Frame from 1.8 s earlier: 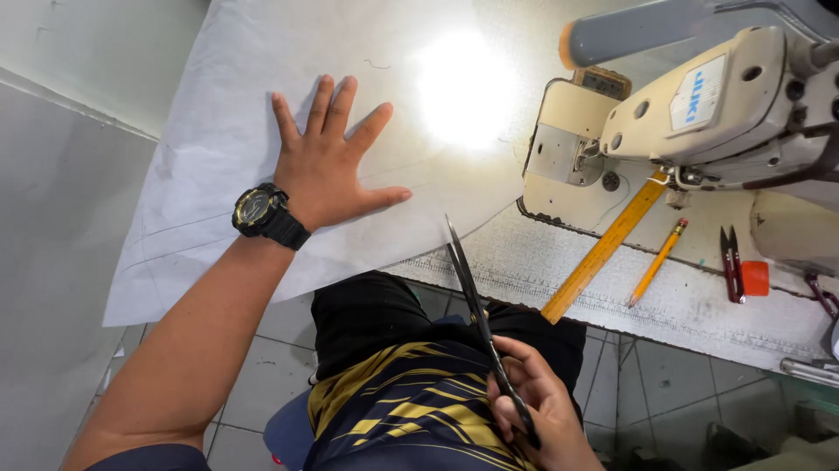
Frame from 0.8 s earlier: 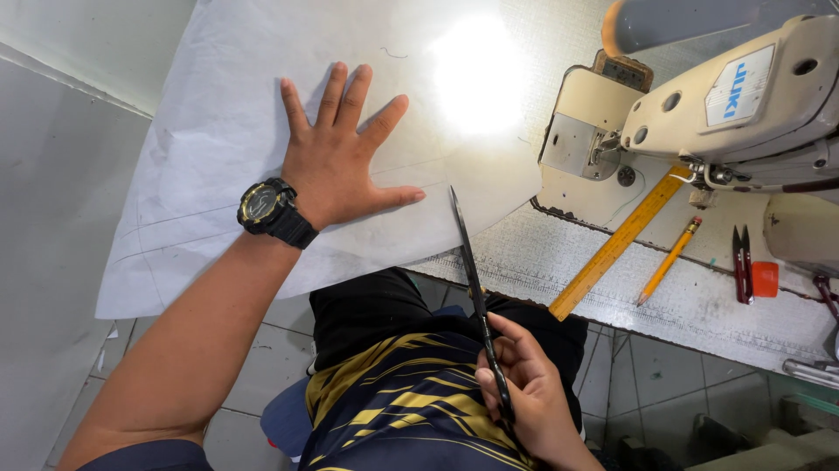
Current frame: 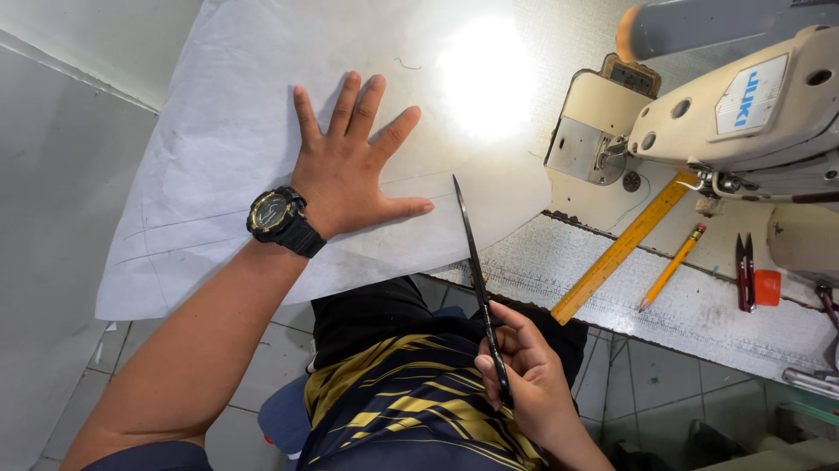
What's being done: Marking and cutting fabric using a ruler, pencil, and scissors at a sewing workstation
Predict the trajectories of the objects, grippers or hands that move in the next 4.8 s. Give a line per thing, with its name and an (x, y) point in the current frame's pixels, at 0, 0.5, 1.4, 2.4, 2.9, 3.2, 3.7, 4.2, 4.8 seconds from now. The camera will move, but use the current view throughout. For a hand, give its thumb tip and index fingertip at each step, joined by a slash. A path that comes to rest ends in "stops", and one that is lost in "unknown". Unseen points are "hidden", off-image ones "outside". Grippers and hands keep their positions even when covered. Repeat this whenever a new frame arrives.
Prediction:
white fabric sheet: (341, 140) (338, 140) (329, 129) (394, 121) (383, 119) (390, 115) (389, 113) (374, 117) (374, 136)
large black scissors: (480, 287) (480, 282) (522, 288) (506, 338) (506, 342) (514, 353) (534, 358) (737, 304) (754, 270)
left hand: (430, 210)/(415, 112) (430, 211)/(417, 113) (405, 136)/(369, 74) (445, 168)/(446, 77) (448, 166)/(429, 72) (453, 159)/(432, 64) (443, 133)/(436, 67) (436, 104)/(428, 56) (433, 138)/(421, 90)
right hand: (480, 358)/(488, 306) (481, 351)/(487, 300) (519, 361)/(531, 305) (548, 397)/(524, 350) (553, 416)/(528, 355) (559, 434)/(539, 367) (580, 441)/(562, 375) (719, 359)/(737, 330) (545, 331)/(574, 282)

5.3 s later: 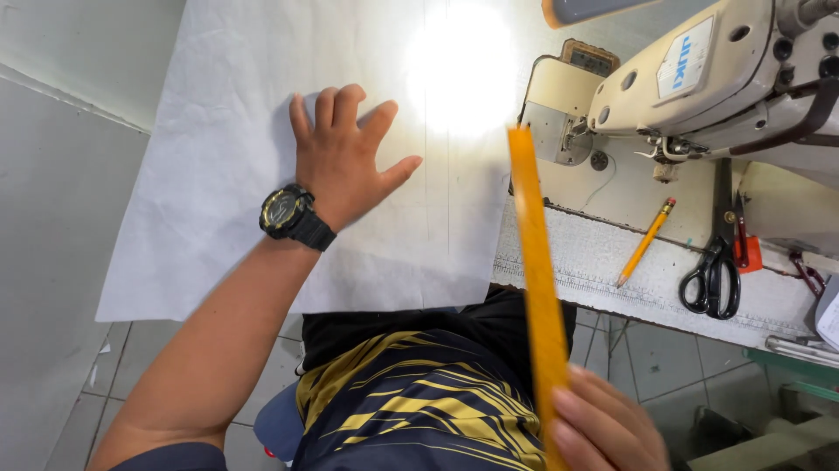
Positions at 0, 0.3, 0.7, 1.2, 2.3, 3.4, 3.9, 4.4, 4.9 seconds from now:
white fabric sheet: (328, 150) (331, 153) (334, 144) (342, 143) (342, 143) (338, 146) (347, 150) (346, 154) (343, 156)
yellow wooden ruler: (540, 294) (441, 134) (445, 103) (448, 85) (445, 96) (495, 304) (489, 290) (487, 286) (515, 276)
left hand: (416, 163)/(387, 112) (409, 165)/(399, 122) (449, 152)/(447, 92) (452, 123)/(449, 63) (450, 124)/(447, 61) (444, 136)/(416, 75) (461, 178)/(423, 79) (463, 178)/(424, 78) (449, 149)/(429, 76)
right hand: (541, 449)/(560, 421) (451, 248)/(429, 223) (462, 246)/(448, 222) (463, 244)/(450, 216) (474, 235)/(463, 220) (527, 398)/(527, 403) (514, 391)/(511, 396) (511, 387)/(509, 390) (537, 379)/(532, 378)

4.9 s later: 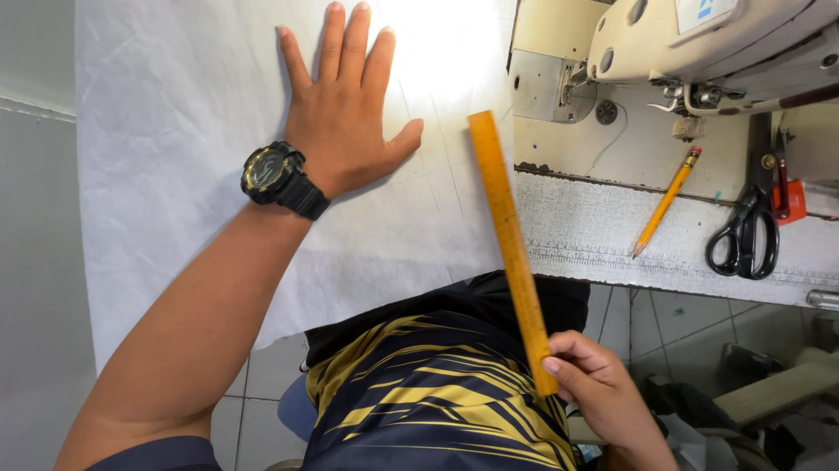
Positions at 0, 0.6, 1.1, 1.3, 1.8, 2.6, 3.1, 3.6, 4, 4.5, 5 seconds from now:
yellow wooden ruler: (514, 255) (441, 238) (432, 225) (433, 225) (458, 215) stops
yellow pencil: (666, 201) (666, 201) (666, 201) (666, 201) (689, 208) (668, 280) (526, 264) (481, 240) (443, 189) (466, 211) (479, 221)
left hand: (420, 121)/(385, 32) (410, 156)/(398, 117) (428, 202)/(401, 118) (429, 202)/(402, 118) (456, 190)/(427, 106) (455, 191)/(426, 107) (456, 189)/(428, 105) (454, 191)/(429, 108) (450, 183)/(425, 98) (461, 203)/(422, 99) (444, 143)/(422, 109)
right hand: (546, 362)/(541, 362) (477, 338)/(475, 340) (489, 324)/(481, 312) (647, 238)/(655, 229) (683, 212)/(702, 194) (654, 285)/(659, 276) (524, 272)/(524, 254) (476, 251)/(471, 228) (442, 195)/(433, 178) (465, 206)/(454, 209) (480, 221)/(471, 216)

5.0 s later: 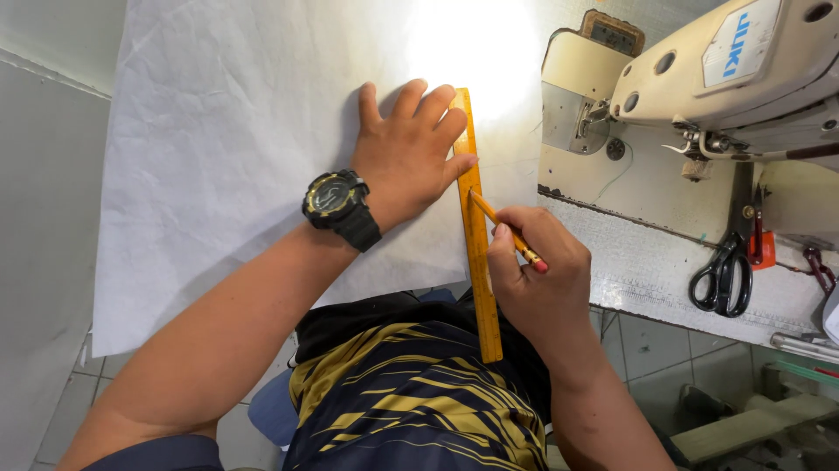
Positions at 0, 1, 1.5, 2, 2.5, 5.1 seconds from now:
white fabric sheet: (321, 150) (321, 150) (339, 117) (338, 118) (347, 112) (347, 112)
yellow wooden ruler: (475, 226) (475, 224) (537, 229) (447, 278) (440, 259) (446, 243)
yellow pencil: (507, 230) (518, 345) (621, 365) (567, 355) (569, 330) hidden
left hand: (470, 158)/(454, 123) (471, 164)/(450, 122) (442, 137)/(459, 90) (388, 206)/(361, 151) (368, 203)/(348, 201) (387, 248)/(377, 211)
right hand: (506, 231)/(497, 225) (489, 339)/(481, 333) (591, 351)/(576, 334) (541, 349)/(525, 345) (540, 321)/(553, 313) unknown

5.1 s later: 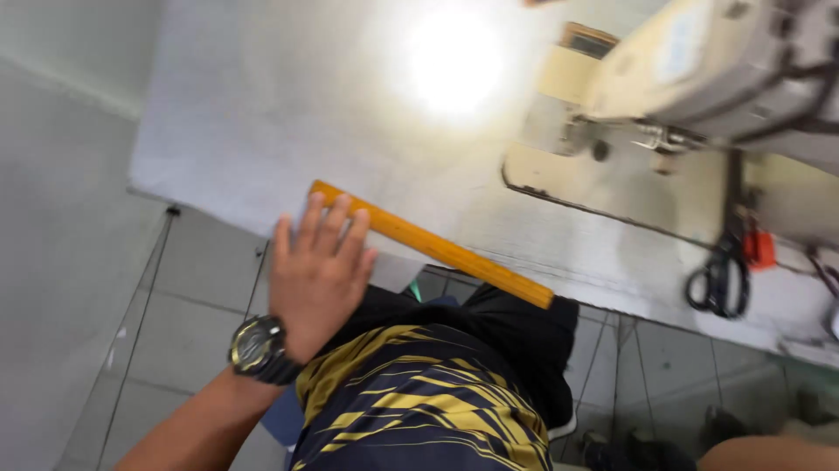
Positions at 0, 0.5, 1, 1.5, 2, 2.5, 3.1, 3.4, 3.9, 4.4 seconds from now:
white fabric sheet: (347, 105) (347, 105) (347, 105) (347, 105) (347, 105) (340, 88) (351, 91) (355, 92) (337, 109) (309, 117)
large black scissors: (728, 238) (728, 238) (728, 238) (728, 238) (728, 238) (728, 238) (728, 238) (728, 238) (715, 239) (649, 312)
yellow wooden ruler: (430, 243) (411, 240) (410, 235) (412, 237) (415, 237) (510, 270) (774, 215) (746, 206) (739, 235) (739, 235)
yellow pencil: hidden (450, 207) (446, 205) (434, 207) (533, 299) (578, 320) (761, 267) (736, 261) (747, 262) (747, 262)
left hand: (373, 247)/(364, 212) (367, 245)/(356, 215) (369, 241)/(358, 211) (367, 243)/(359, 211) (368, 243)/(358, 213) (345, 124)/(332, 69) (355, 161)/(325, 110) (358, 163)/(327, 112) (364, 161)/(336, 111) (403, 136)/(362, 60)

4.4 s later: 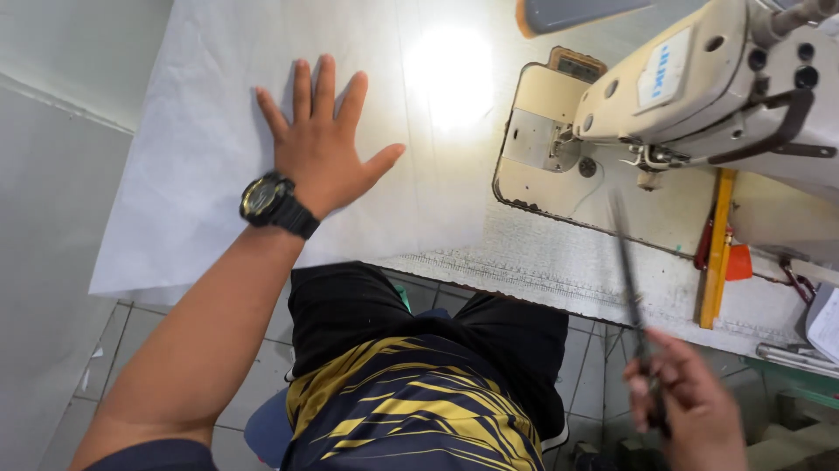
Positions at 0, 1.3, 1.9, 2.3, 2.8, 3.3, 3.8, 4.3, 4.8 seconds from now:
white fabric sheet: (308, 131) (314, 145) (312, 153) (311, 159) (313, 168) (313, 173) (313, 179) stops
large black scissors: (637, 318) (475, 303) (471, 291) (468, 283) (467, 272) (461, 256) (458, 235) (455, 214) (454, 195)
left hand: (399, 149)/(359, 77) (420, 151)/(361, 66) (421, 169)/(366, 83) (424, 184)/(371, 95) (426, 199)/(374, 109) (429, 210)/(377, 120) (432, 223)/(381, 131) (433, 229)/(382, 138) (434, 234)/(383, 142)
right hand: (643, 385)/(647, 333) (476, 377)/(485, 326) (470, 366)/(479, 314) (465, 356)/(477, 305) (460, 343)/(471, 294) (453, 327)/(466, 281) (449, 301)/(464, 257) (446, 278)/(458, 237) (446, 258)/(458, 218)

